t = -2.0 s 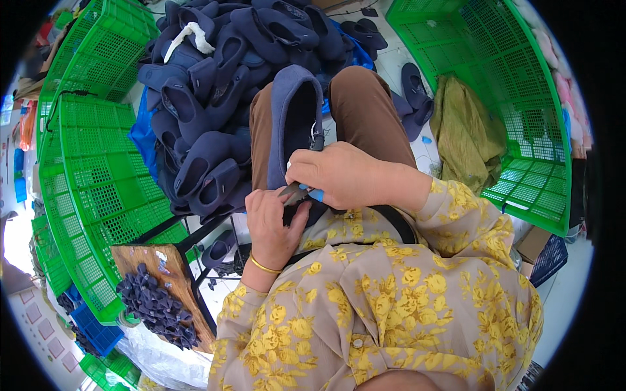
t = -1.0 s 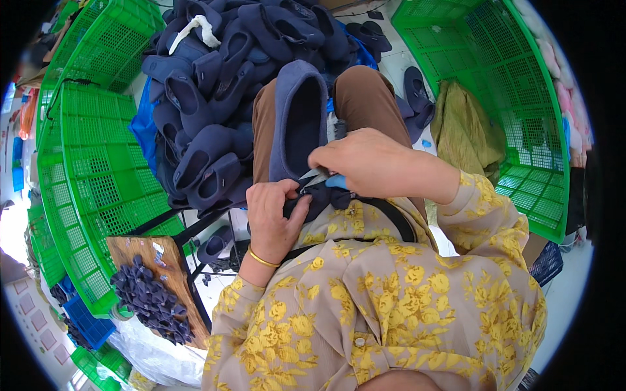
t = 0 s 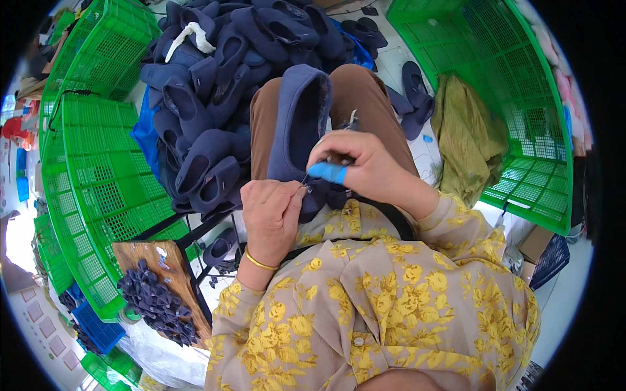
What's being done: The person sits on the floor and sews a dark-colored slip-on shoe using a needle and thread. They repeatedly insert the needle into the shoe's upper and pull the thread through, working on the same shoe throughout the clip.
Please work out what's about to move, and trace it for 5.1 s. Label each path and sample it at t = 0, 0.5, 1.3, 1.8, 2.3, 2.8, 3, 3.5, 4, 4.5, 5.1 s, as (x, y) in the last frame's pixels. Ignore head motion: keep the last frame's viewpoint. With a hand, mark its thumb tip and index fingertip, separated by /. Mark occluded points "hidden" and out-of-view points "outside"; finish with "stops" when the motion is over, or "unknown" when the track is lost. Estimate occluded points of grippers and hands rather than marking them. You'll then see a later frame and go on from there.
black thread snips: (339, 158) (330, 178) (321, 130) (328, 195) (324, 200) (316, 201) (314, 206) (306, 206) (313, 202) (308, 200) (307, 201)
left hand: (303, 192)/(300, 190) (301, 193)/(299, 190) (292, 200)/(290, 193) (293, 203)/(288, 193) (291, 203)/(288, 196) (286, 205)/(281, 198) (288, 209)/(282, 204) (290, 211)/(285, 203) (293, 209)/(287, 199) (292, 207)/(291, 197) (289, 206)/(279, 203)
right hand: (316, 171)/(316, 165) (324, 182)/(311, 174) (292, 144)/(292, 142) (335, 196)/(311, 190) (330, 203)/(325, 197) (319, 204)/(317, 197) (318, 206)/(312, 195) (315, 202)/(303, 191) (316, 203)/(305, 188) (303, 194)/(293, 181) (293, 195)/(296, 181)

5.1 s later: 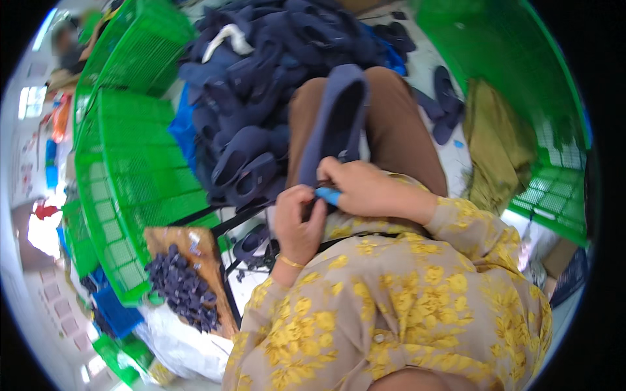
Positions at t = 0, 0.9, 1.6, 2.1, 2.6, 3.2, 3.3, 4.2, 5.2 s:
navy slip-on shoe with bow: (331, 135) (334, 132) (336, 136) (334, 137) (345, 166) (346, 165) (345, 165) (347, 168) (369, 168)
black thread snips: (338, 196) (336, 196) (376, 149) (434, 148) (386, 166) (375, 132) (378, 130) (392, 149) (466, 172)
sewing needle with dark thread: hidden hidden hidden hidden (313, 132) (342, 205) (356, 223) hidden (370, 133)
left hand: (320, 200)/(311, 196) (330, 203)/(329, 190) (320, 181)/(321, 169) (336, 164)/(331, 158) (314, 136)/(316, 131) (337, 202)/(336, 204) (351, 225)/(352, 222) (354, 178)/(359, 169) (370, 137)/(370, 126)
right hand: (325, 189)/(328, 177) (338, 195)/(324, 189) (353, 156)/(345, 154) (399, 149)/(391, 143) (377, 172)/(370, 152) (376, 138)/(369, 124) (371, 137)/(369, 125) (379, 155)/(387, 150) (448, 174)/(443, 172)

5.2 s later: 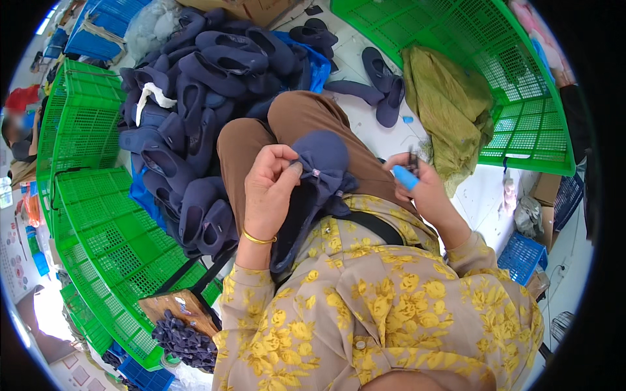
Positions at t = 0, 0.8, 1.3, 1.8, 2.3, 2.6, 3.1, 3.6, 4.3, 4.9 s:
navy slip-on shoe with bow: (306, 197) (301, 195) (307, 190) (298, 194) (290, 196) (288, 197) (288, 195) (288, 193) (297, 192) (300, 194)
black thread snips: (413, 161) (335, 176) (337, 153) (335, 151) (333, 152) (331, 153) (333, 154) (328, 171) (335, 168) (334, 171)
sewing needle with dark thread: (296, 161) (292, 158) (306, 179) (257, 162) (200, 174) (207, 166) (203, 150) (245, 157) (302, 167) (300, 165)
left hand: (298, 165)/(294, 155) (291, 159)/(286, 151) (303, 183)/(296, 186) (253, 165)/(259, 168) (195, 178)/(201, 184) (199, 174)/(205, 173) (193, 176)/(203, 151) (259, 177)/(253, 160) (296, 171)/(295, 166) (295, 165)/(295, 163)
right hand: (394, 170)/(389, 170) (333, 180)/(328, 159) (320, 154)/(323, 155) (317, 153)/(324, 155) (315, 153)/(320, 157) (315, 155)/(321, 158) (316, 156)/(323, 157) (320, 176)/(331, 170) (323, 171)/(331, 174) (320, 170)/(335, 174)

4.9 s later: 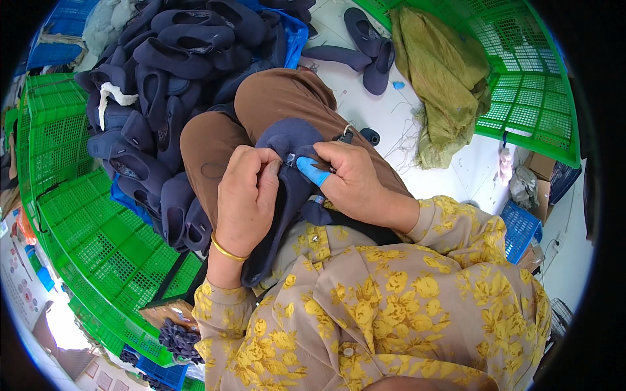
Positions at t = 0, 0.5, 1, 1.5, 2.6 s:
black thread snips: (322, 165) (320, 165) (296, 140) (321, 139) (322, 145)
left hand: (274, 164)/(274, 162) (272, 174)/(273, 173) (273, 166)/(273, 165) (268, 170)/(268, 165) (279, 175)/(279, 171)
right hand: (305, 166)/(323, 168) (313, 172)/(320, 170) (290, 150)/(290, 134) (297, 144)/(300, 141) (298, 150)/(300, 137)

